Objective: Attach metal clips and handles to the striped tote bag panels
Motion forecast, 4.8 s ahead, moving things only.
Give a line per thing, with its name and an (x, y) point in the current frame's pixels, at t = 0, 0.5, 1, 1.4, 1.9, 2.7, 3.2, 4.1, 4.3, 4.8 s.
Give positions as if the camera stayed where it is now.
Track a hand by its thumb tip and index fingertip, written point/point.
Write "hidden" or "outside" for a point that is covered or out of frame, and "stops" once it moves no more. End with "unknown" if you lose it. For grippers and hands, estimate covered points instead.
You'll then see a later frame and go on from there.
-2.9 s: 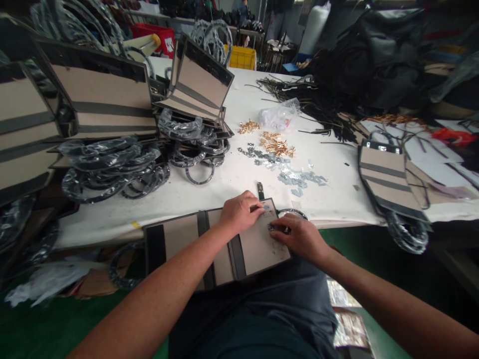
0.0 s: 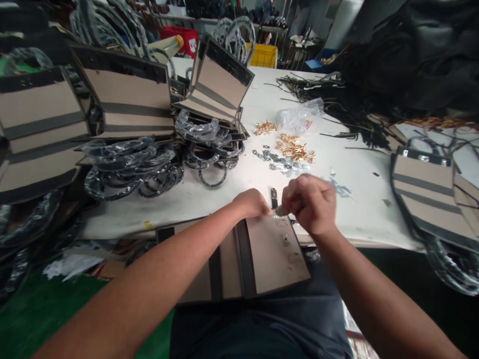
flat metal hand tool: (284, 208) (289, 207) (299, 200) (293, 214) (294, 217) (297, 215) (313, 228) (283, 236) (278, 236) (294, 239)
right hand: (294, 183)/(291, 208) (309, 175)/(305, 200) (299, 178)/(299, 202) (292, 189)/(294, 210) (291, 191)/(293, 210) (292, 188)/(294, 204) (340, 200)/(334, 214) (265, 216)/(273, 234) (257, 231)/(271, 246) (309, 215)/(306, 237)

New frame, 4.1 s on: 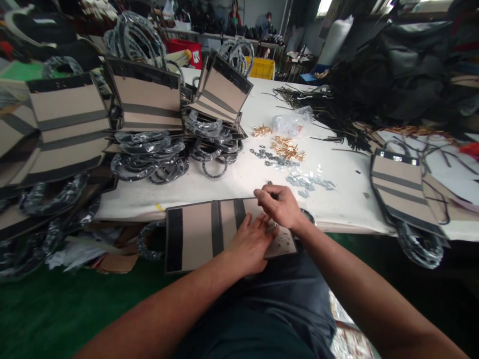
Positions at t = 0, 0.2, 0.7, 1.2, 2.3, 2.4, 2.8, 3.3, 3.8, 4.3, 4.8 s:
striped tote bag panel with clasp: (228, 231) (227, 231) (227, 230) (228, 235) hidden (470, 309) (365, 267) (305, 243) (308, 234) (308, 227) (305, 234)
flat metal hand tool: (271, 207) (267, 208) (279, 209) (309, 238) outside hidden (401, 212) (269, 194) (289, 204) (269, 208) (251, 206)
right hand: (257, 191)/(263, 207) (251, 204)/(262, 218) (290, 189)/(289, 208) (311, 205)/(313, 225) unknown

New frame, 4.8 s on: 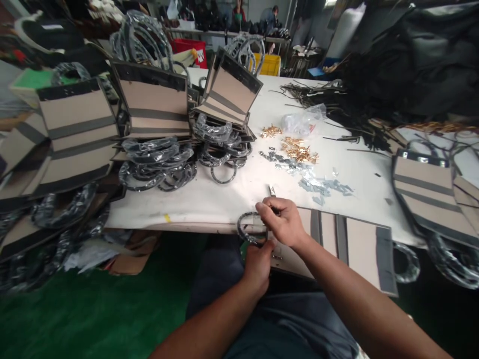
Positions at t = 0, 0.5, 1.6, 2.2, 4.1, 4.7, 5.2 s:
striped tote bag panel with clasp: (328, 247) (326, 251) (342, 250) (331, 244) hidden hidden (325, 249)
flat metal hand tool: (269, 217) (290, 219) (294, 223) (289, 215) hidden hidden hidden
left hand: (277, 237)/(277, 240) (277, 237)/(278, 238) (272, 257)/(268, 262) (273, 221)/(277, 211) unknown
right hand: (260, 203)/(273, 222) (299, 201)/(296, 224) (288, 218)/(286, 217) (287, 210)/(284, 213) unknown

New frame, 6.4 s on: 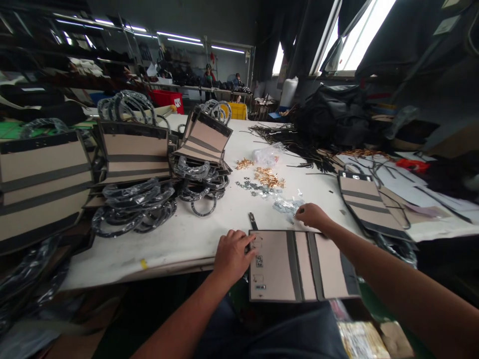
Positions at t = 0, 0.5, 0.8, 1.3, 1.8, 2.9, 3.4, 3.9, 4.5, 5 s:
flat metal hand tool: (289, 230) (261, 230) (260, 231) (265, 230) (267, 229) (276, 221) (258, 218) (252, 222) (263, 225) (267, 220)
small silver metal clip: (297, 213) (254, 236) (254, 238) (258, 241) stops
left hand: (254, 252)/(255, 237) (255, 253)/(254, 236) (254, 252)/(253, 236) (253, 239)/(249, 229) (255, 238)/(253, 238) (258, 235)/(255, 237) (258, 235)/(255, 238) unknown
right hand: (298, 218)/(297, 220) (258, 239)/(257, 241) (259, 238)/(257, 239) (262, 237)/(262, 237) (264, 236)/(264, 236) (289, 195)/(288, 209) (246, 201)/(252, 218) (236, 217)/(248, 231) (266, 203)/(272, 222) (265, 205)/(270, 223)

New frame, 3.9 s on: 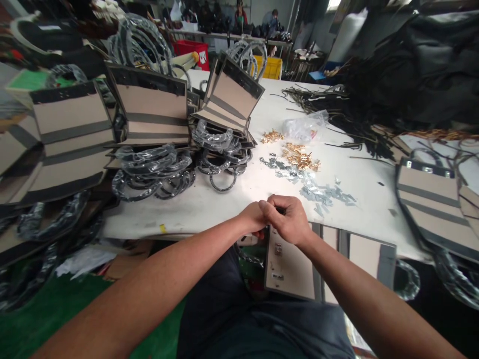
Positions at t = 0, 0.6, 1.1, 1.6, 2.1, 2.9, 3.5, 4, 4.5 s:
striped tote bag panel with clasp: (329, 267) (330, 267) (329, 265) (330, 267) (327, 261) (303, 260) (289, 244) (290, 247) (299, 235)
flat metal hand tool: (277, 211) (292, 218) (298, 212) (287, 222) (300, 253) hidden hidden hidden hidden
right hand: (259, 203)/(270, 221) (301, 191)/(303, 215) (299, 194)/(301, 216) (295, 198)/(297, 222) (282, 267)/(283, 253) unknown

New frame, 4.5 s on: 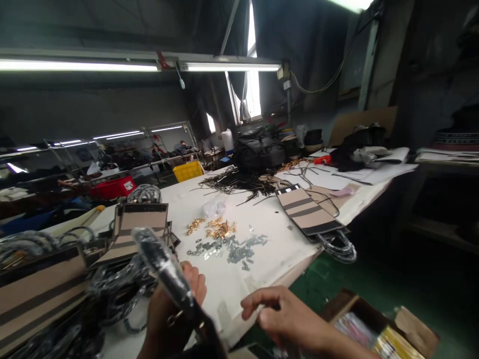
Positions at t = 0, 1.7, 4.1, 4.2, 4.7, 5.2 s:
striped tote bag panel with clasp: (206, 334) (261, 198) stops
striped tote bag panel with handles: (138, 229) (138, 229) hidden (143, 240) (143, 265) outside
left hand: (178, 260)/(185, 276) (242, 260)/(246, 269) unknown
right hand: (262, 321)/(244, 316) (276, 225)/(277, 221) unknown

